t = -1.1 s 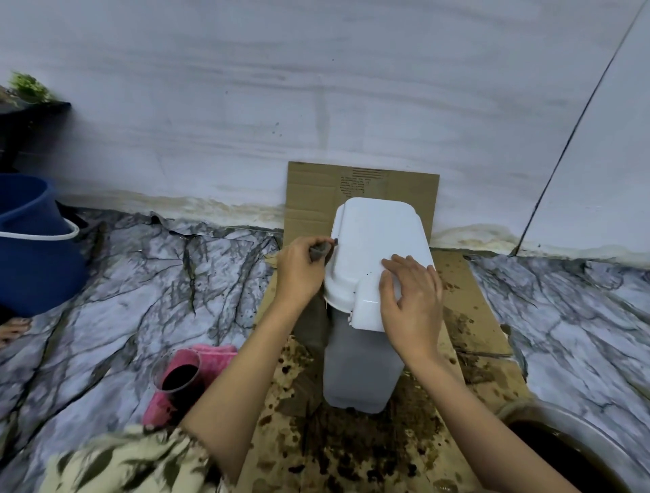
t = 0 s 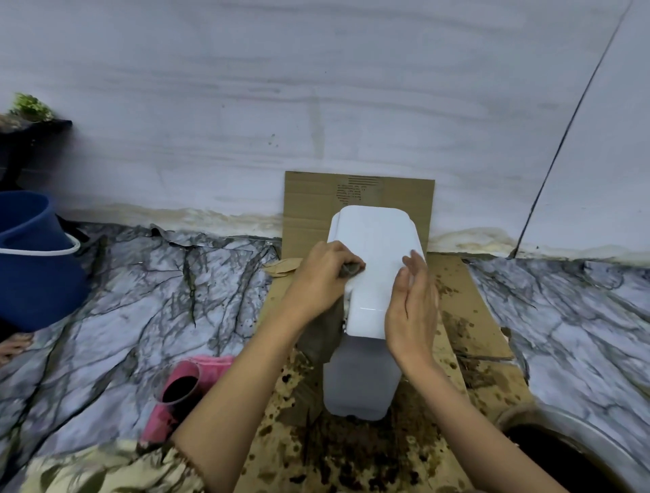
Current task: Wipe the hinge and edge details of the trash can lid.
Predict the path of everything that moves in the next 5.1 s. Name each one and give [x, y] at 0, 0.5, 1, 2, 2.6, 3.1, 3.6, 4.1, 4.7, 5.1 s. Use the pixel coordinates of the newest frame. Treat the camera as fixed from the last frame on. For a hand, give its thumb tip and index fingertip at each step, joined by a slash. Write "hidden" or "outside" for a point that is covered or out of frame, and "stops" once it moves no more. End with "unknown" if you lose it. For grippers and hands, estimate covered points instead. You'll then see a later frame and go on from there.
dark gray-brown cloth: [327, 315] [365, 271] [386, 292] [433, 312] [429, 307] [418, 312] [416, 317] [421, 309] [418, 343] [420, 333]
left hand: [351, 271]/[363, 264] [394, 202]/[398, 199] [358, 246]/[355, 235] [381, 269]/[381, 259] [382, 268]/[380, 261] [387, 272]/[385, 263] [381, 270]/[382, 262] [383, 270]/[383, 263] [379, 269]/[383, 262] [378, 268]/[382, 262]
right hand: [404, 272]/[407, 254] [492, 273]/[475, 257] [377, 283]/[391, 256] [423, 309]/[429, 297] [425, 309]/[420, 302] [421, 321]/[411, 311] [413, 316]/[407, 306] [425, 332]/[412, 314] [414, 350]/[408, 331] [414, 338]/[414, 323]

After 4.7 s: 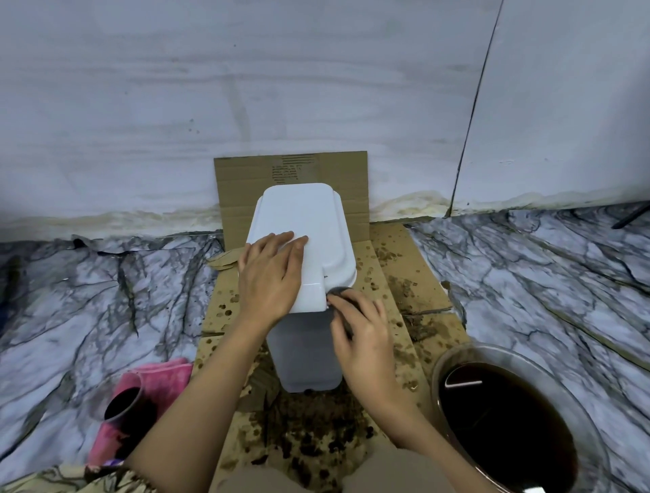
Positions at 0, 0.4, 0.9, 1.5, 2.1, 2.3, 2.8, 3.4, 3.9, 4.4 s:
dark gray-brown cloth: [343, 310] [341, 300] [340, 274] [340, 290] [340, 276] [363, 271] [360, 310] [339, 257] [391, 341] [473, 427]
left hand: [296, 245]/[305, 237] [296, 245]/[304, 237] [298, 244]/[305, 237] [297, 244]/[303, 238] [299, 245]/[305, 238] [299, 245]/[304, 238] [299, 246]/[304, 238] [285, 243]/[287, 227] [385, 284]/[385, 264] [457, 421]/[464, 402]
right hand: [340, 317]/[333, 301] [336, 306]/[335, 292] [338, 277]/[335, 264] [333, 283]/[328, 276] [334, 273]/[334, 272] [359, 264]/[357, 261] [354, 286]/[357, 279] [324, 210]/[317, 221] [429, 304]/[416, 307] [471, 436]/[482, 418]

